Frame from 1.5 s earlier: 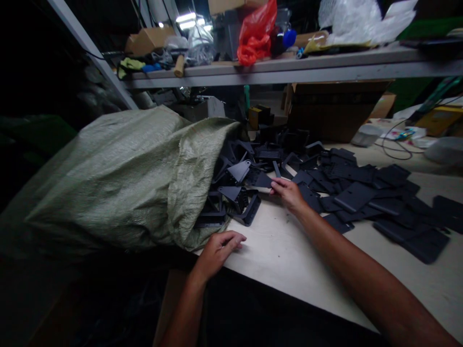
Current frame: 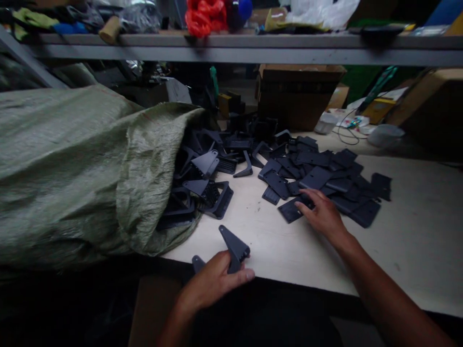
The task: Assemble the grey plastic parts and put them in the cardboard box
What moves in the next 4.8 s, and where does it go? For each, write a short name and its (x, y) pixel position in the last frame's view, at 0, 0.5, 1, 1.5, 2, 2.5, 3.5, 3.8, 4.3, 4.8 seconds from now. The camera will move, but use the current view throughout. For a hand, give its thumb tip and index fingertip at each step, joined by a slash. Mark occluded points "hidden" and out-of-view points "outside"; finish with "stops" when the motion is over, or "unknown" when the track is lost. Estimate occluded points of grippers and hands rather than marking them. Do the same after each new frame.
grey plastic bracket with triangular sides: (230, 253) (216, 259) (216, 259) (217, 259) (215, 257) (212, 252) (213, 244) (214, 258) (218, 261) (222, 262)
grey plastic cover plate with keyhole: hidden hidden (316, 165) (272, 217) (257, 221) (225, 246) (231, 257) (227, 270) (229, 268) (235, 266)
left hand: (251, 271)/(245, 264) (219, 268)/(221, 290) unknown
right hand: (298, 201)/(299, 190) (314, 173)/(326, 158) (309, 167)/(309, 159) (282, 210)/(279, 207) (260, 236)/(257, 216) (226, 274)/(224, 237) (228, 240)/(223, 238) (224, 259)/(224, 256) (220, 289)/(224, 251) (245, 251)/(243, 258)

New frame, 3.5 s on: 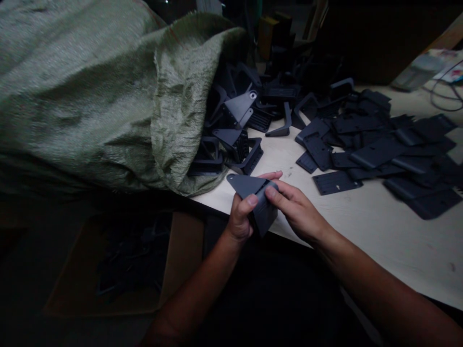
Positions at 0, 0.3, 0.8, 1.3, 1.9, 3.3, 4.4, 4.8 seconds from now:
grey plastic bracket with triangular sides: (250, 192) (248, 205) (253, 208) (253, 211) (266, 212) (284, 191) (278, 206) (278, 209)
grey plastic cover plate with keyhole: (265, 209) (259, 220) (261, 219) (264, 219) (271, 210) (292, 193) (286, 228) (285, 225)
left hand: (254, 193)/(270, 175) (234, 171)/(244, 178) (236, 173)/(241, 187) unknown
right hand: (265, 191)/(256, 190) (257, 209)/(255, 207) (250, 234)/(255, 203) (277, 207)/(272, 214) (275, 189)/(287, 211) (312, 167)/(287, 175) (266, 243)/(275, 215) (264, 242)/(272, 209)

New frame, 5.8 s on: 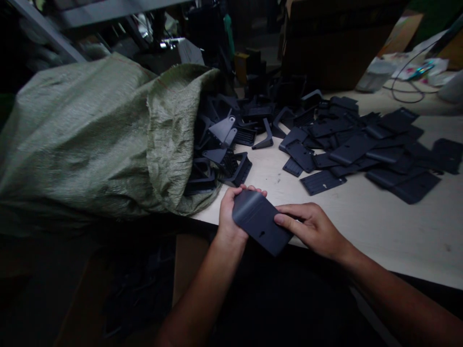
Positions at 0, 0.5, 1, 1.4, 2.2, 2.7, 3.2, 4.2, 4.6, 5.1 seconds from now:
grey plastic bracket with triangular sides: (256, 217) (277, 219) (273, 224) (255, 199) (280, 212) (284, 213) (275, 219) (306, 231) (326, 243) (318, 258)
grey plastic cover plate with keyhole: (264, 224) (282, 218) (277, 223) (263, 194) (286, 229) (291, 228) (284, 231) (313, 243) (333, 255) (326, 271)
right hand: (275, 218)/(265, 216) (284, 198)/(283, 213) (284, 248)/(274, 215) (299, 194)/(296, 178) (284, 231)/(281, 227) (277, 240)/(285, 226) (287, 235)/(280, 223) (314, 251)/(302, 239) (324, 269)/(317, 251) (351, 272)/(328, 270)

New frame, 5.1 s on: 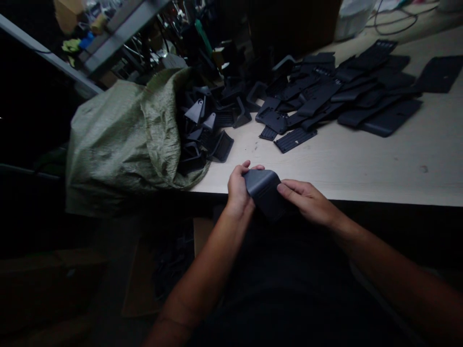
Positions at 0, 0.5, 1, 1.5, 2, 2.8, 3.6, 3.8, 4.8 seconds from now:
grey plastic bracket with triangular sides: (262, 189) (274, 211) (240, 190) (241, 190) (225, 202) (185, 233) hidden hidden hidden
grey plastic cover plate with keyhole: (269, 198) (279, 209) (247, 183) (244, 202) (230, 210) (189, 237) hidden hidden hidden
left hand: (251, 168)/(249, 163) (253, 178)/(262, 187) (231, 191)/(233, 191) (217, 189)/(234, 190) (217, 186)/(222, 186) (176, 221)/(180, 222) unknown
right hand: (275, 186)/(270, 196) (275, 191)/(279, 204) (285, 166)/(284, 169) (241, 212)/(237, 204) (226, 209)/(229, 206) (244, 183)/(248, 181) unknown

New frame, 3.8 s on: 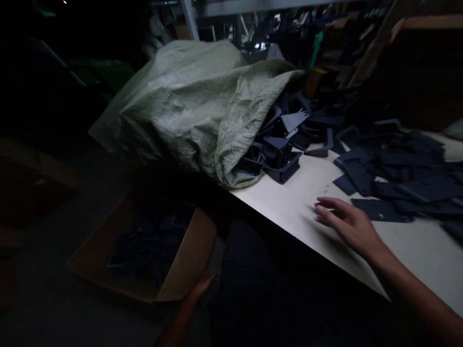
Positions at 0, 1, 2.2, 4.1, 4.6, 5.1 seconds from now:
grey plastic bracket with triangular sides: (284, 169) (295, 174) (306, 212) hidden hidden hidden
large green woven sack: (192, 111) (192, 111) (178, 110) (239, 113) stops
right hand: (317, 207)/(315, 200) (295, 163)/(301, 165) (330, 217)/(322, 212) (449, 249)/(441, 239) outside outside

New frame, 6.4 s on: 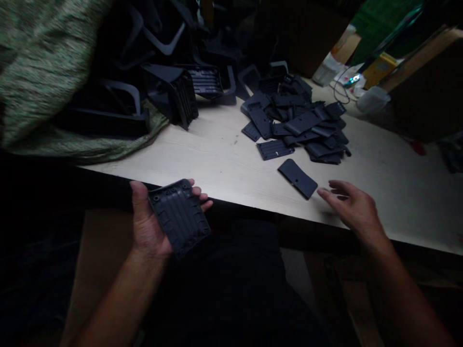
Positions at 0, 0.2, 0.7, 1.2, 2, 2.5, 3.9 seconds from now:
grey plastic bracket with triangular sides: (179, 216) (194, 217) (191, 206) (186, 203) (177, 201) (178, 210) (179, 195)
grey plastic cover plate with keyhole: (297, 178) (295, 178) (220, 196) (200, 201) (194, 219) (196, 222) (198, 184)
left hand: (130, 181)/(188, 180) (152, 177)/(203, 179) (151, 173)/(196, 175) (163, 173)/(204, 178) (163, 178)/(197, 167) (162, 166)/(181, 176) (163, 173)/(166, 189)
right hand: (316, 191)/(324, 184) (295, 189)/(300, 170) (217, 224)/(220, 183) (192, 228)/(193, 192) (188, 207)/(186, 201) (187, 229)/(195, 218) (229, 155)/(230, 165)

